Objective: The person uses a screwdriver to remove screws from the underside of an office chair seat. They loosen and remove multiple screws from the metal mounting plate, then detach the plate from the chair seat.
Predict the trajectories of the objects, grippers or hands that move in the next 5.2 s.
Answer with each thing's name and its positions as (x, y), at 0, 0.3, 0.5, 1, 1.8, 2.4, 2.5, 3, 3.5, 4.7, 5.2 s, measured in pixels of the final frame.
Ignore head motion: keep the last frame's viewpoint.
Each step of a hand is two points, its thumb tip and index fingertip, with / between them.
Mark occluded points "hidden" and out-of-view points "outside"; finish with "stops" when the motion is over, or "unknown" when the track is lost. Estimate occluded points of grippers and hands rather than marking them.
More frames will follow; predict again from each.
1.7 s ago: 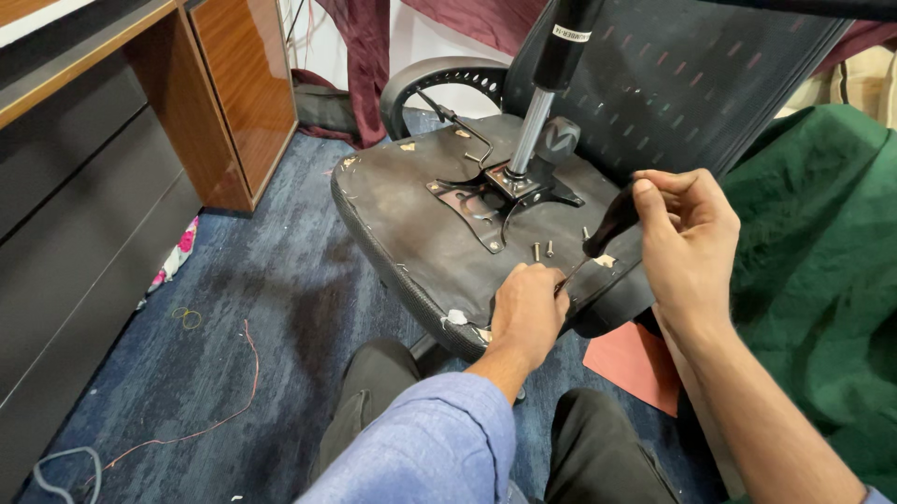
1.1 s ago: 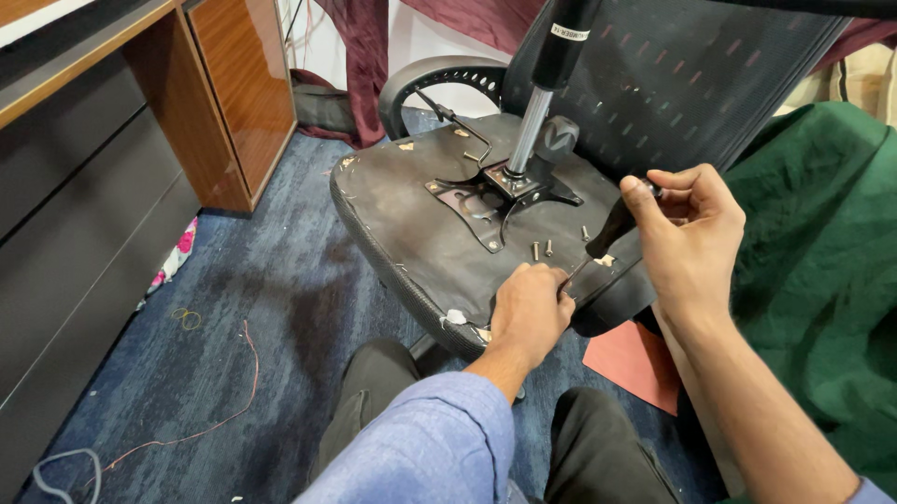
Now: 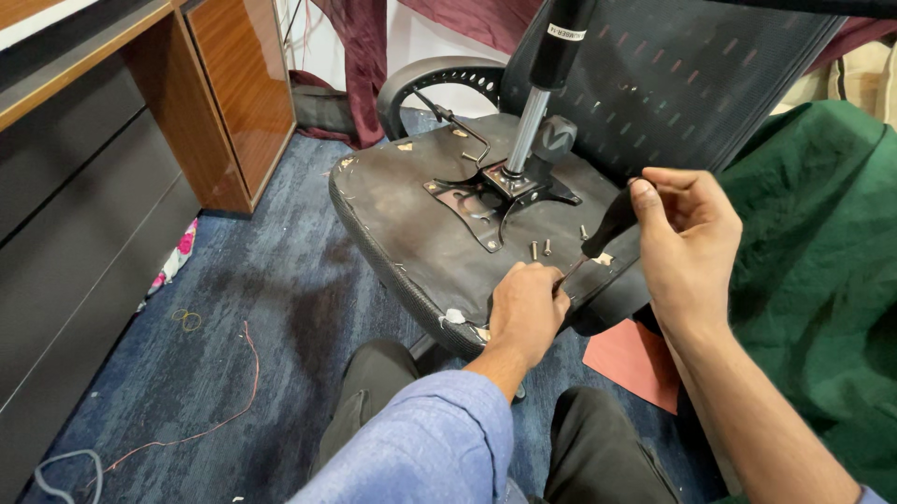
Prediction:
black-handled screwdriver: (610, 227) (610, 227) (606, 229) (617, 223) (610, 222) (606, 221) (604, 221) (606, 219) (611, 220) (603, 223) (663, 221)
right hand: (636, 183)/(643, 179) (638, 182)/(639, 174) (621, 182)/(634, 186) (655, 183)/(647, 170) (638, 185)/(637, 173) (630, 184)/(631, 164) (621, 190)/(626, 170) (635, 185)/(640, 163) (632, 185)/(641, 166) (624, 183)/(621, 175) (710, 179)/(725, 163)

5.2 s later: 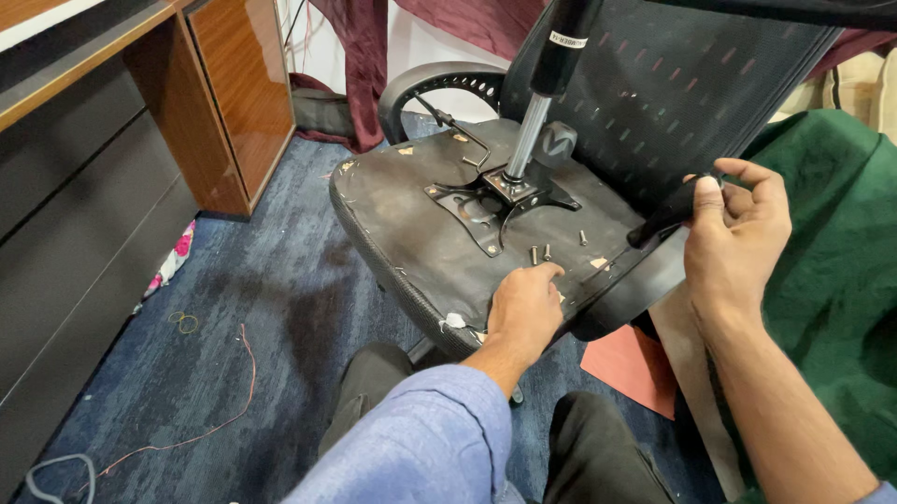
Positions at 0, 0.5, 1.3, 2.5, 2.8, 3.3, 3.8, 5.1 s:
black-handled screwdriver: (659, 223) (643, 230) (637, 236) (647, 236) (677, 221) (682, 218) (640, 214) (642, 212)
metal screw: (534, 255) (534, 255) (534, 255) hidden hidden (595, 266) (581, 261) (587, 257)
left hand: (552, 287)/(559, 272) (547, 291)/(547, 276) (526, 339)/(536, 289) (531, 251)/(534, 253) (575, 252)/(577, 251) (590, 270)/(593, 262) stops
right hand: (705, 181)/(719, 166) (668, 200)/(690, 185) (661, 212)/(668, 193) (677, 213)/(686, 193) (729, 190)/(748, 172) (732, 181)/(750, 164) (671, 180)/(680, 166) (666, 173)/(682, 166)

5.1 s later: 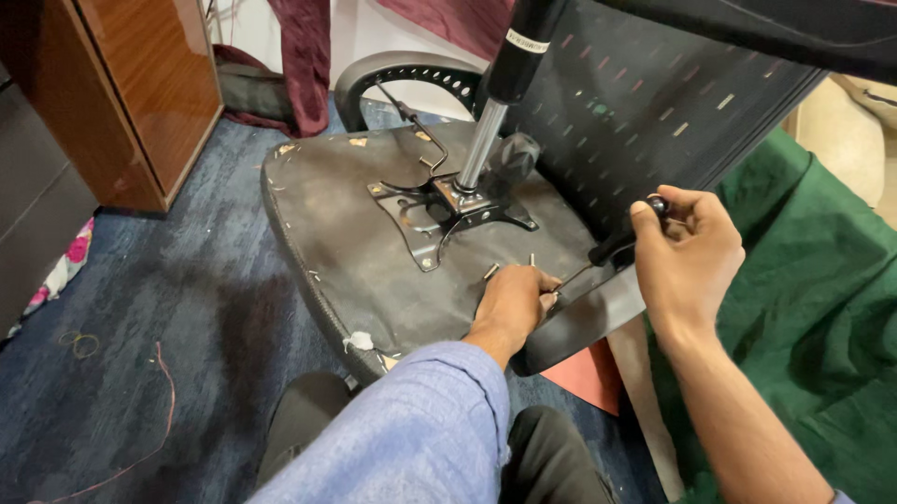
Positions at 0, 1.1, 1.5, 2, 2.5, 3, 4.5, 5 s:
right hand: (642, 201)/(660, 194) (631, 208)/(647, 189) (650, 198)/(657, 200) (628, 199)/(646, 202) (641, 196)/(658, 191) (665, 202)/(675, 190) (631, 203)/(648, 195) (643, 202)/(657, 198)

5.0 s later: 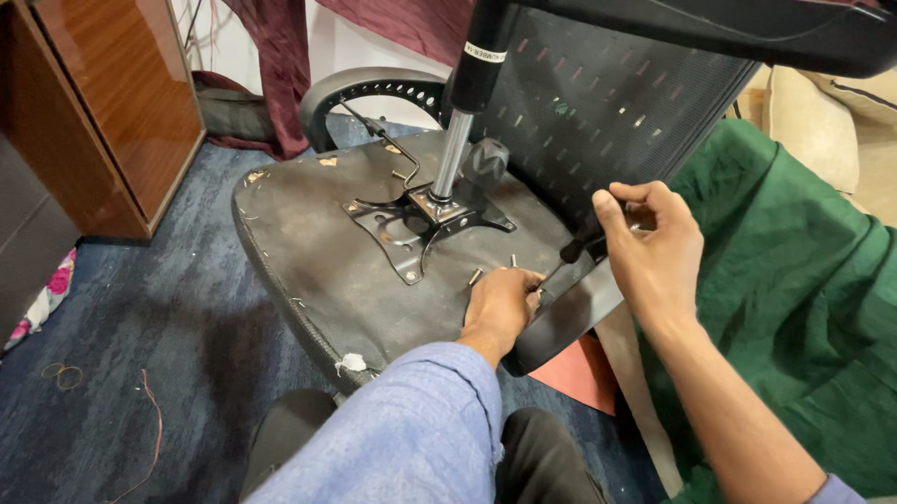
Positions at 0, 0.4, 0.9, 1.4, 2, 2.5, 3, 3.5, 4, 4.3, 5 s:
right hand: (603, 200)/(617, 195) (600, 203)/(620, 200) (622, 195)/(622, 197) (619, 205)/(621, 192) (610, 199)/(626, 203) (630, 200)/(630, 204) (610, 205)/(618, 201) (607, 202)/(626, 204) (614, 196)/(617, 201) stops

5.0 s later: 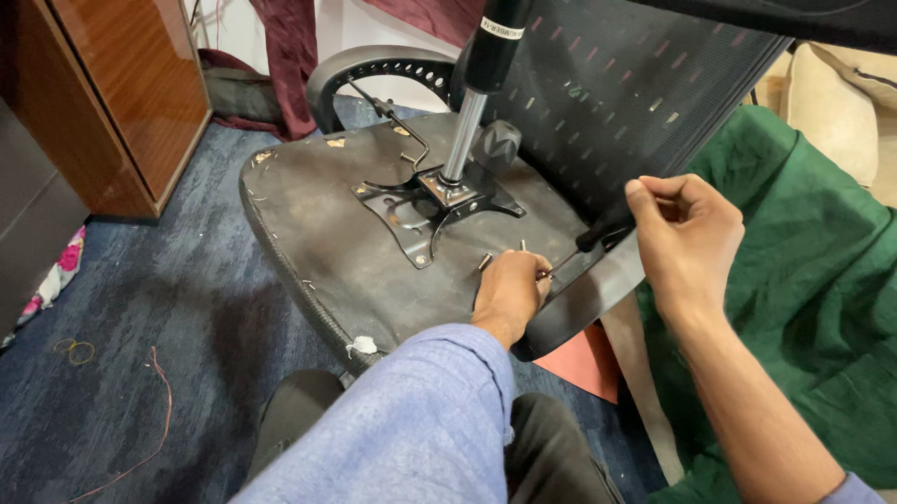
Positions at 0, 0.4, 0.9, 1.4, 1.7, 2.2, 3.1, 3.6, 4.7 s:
right hand: (636, 185)/(638, 189) (639, 185)/(646, 185) (623, 193)/(639, 181) (640, 191)/(645, 183) (639, 182)/(640, 188) (633, 198)/(645, 189) (605, 198)/(629, 198) (615, 194)/(631, 199) (618, 194)/(639, 183)

